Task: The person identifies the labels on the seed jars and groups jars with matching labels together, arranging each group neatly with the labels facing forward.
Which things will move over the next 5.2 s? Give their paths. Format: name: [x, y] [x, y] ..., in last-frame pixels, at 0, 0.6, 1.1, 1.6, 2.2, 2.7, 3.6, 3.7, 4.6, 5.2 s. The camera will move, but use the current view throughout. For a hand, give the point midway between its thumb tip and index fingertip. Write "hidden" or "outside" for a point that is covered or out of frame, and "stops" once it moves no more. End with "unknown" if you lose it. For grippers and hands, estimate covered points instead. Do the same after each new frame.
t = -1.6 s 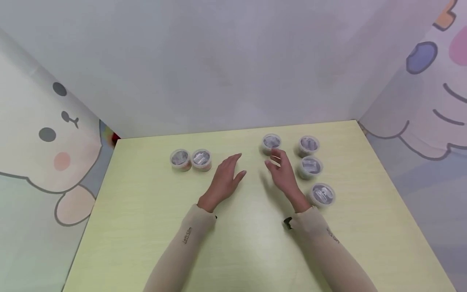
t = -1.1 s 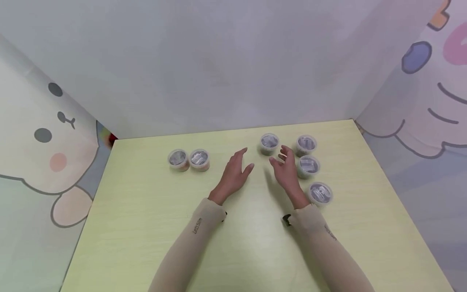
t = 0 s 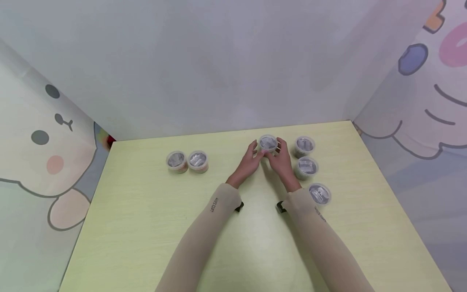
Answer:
clear seed jar with teal label: [268, 144] [266, 147] [256, 156] [248, 164] [242, 172] [240, 177] [238, 182] stops
left hand: [261, 144] [260, 148] [249, 155] [242, 160] [237, 169] [235, 174] [233, 178] stops
right hand: [273, 144] [270, 146] [262, 153] [253, 162] [248, 170] [245, 173] [244, 177] stops

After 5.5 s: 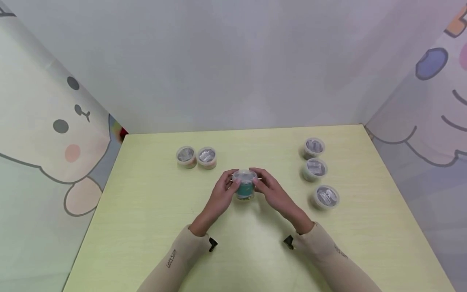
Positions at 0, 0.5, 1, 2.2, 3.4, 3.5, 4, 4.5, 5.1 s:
clear seed jar with teal label: [244, 183] [244, 183] [243, 182] [240, 187] [200, 187] [195, 188] [186, 188] [182, 189] [181, 188]
left hand: [239, 176] [238, 176] [237, 177] [234, 180] [191, 182] [187, 182] [178, 186] [174, 189] [172, 186]
right hand: [251, 175] [249, 178] [249, 176] [244, 179] [202, 180] [197, 181] [188, 185] [183, 187] [183, 186]

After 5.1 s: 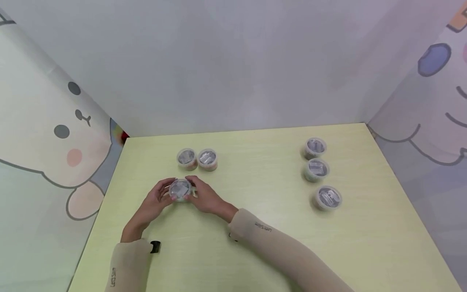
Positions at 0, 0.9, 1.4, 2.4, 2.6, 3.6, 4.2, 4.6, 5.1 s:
left hand: [173, 189] [186, 182] [212, 185] [244, 191] [250, 192] [286, 200] [303, 199] [313, 199] [321, 204]
right hand: [183, 188] [217, 186] [237, 183] [270, 181] [276, 180] [322, 178] [341, 181] [338, 189] [332, 197]

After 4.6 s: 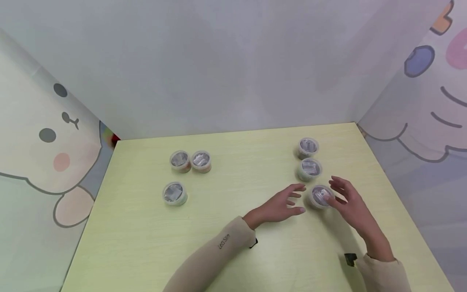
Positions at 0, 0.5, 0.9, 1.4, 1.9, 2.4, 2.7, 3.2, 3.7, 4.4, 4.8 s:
clear seed jar with purple label: [321, 196] [321, 197] [320, 197] [305, 195] [284, 194] [263, 190] [258, 188] [252, 186] [248, 183] [246, 180] [245, 179]
left hand: [307, 198] [315, 203] [314, 203] [300, 197] [281, 192] [260, 186] [254, 185] [248, 181] [244, 179] [240, 176] [239, 177]
right hand: [331, 188] [325, 196] [321, 198] [306, 195] [286, 195] [271, 187] [263, 185] [258, 180] [253, 178] [253, 174] [249, 175]

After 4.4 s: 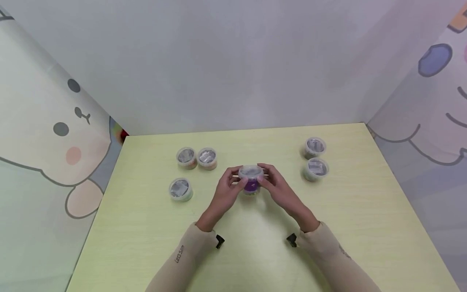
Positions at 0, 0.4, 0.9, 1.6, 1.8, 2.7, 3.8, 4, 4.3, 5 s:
clear seed jar with purple label: [251, 178] [250, 178] [250, 179] [249, 176] [249, 172] [245, 156] stops
left hand: [246, 174] [244, 175] [243, 173] [243, 170] [244, 168] [241, 155] [237, 155] [237, 156] [246, 160] [279, 171]
right hand: [258, 172] [255, 173] [257, 170] [254, 169] [253, 167] [250, 153] [258, 152] [265, 154] [279, 153] [317, 154]

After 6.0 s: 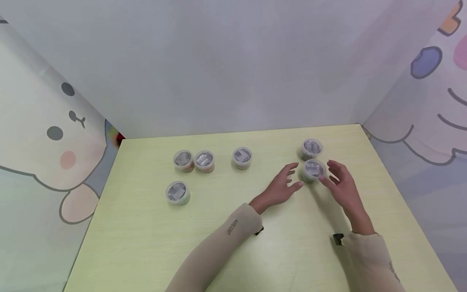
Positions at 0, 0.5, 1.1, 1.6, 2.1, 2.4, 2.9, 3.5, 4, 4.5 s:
clear seed jar with teal label: [313, 170] [313, 171] [315, 172] [308, 175] [292, 177] [282, 181] [267, 187] [256, 186] [254, 190] [251, 188]
left hand: [303, 174] [307, 173] [313, 175] [304, 176] [285, 177] [274, 178] [264, 183] [253, 184] [249, 184] [247, 184]
right hand: [328, 169] [323, 172] [322, 173] [314, 174] [298, 175] [288, 179] [272, 184] [262, 183] [260, 184] [256, 184]

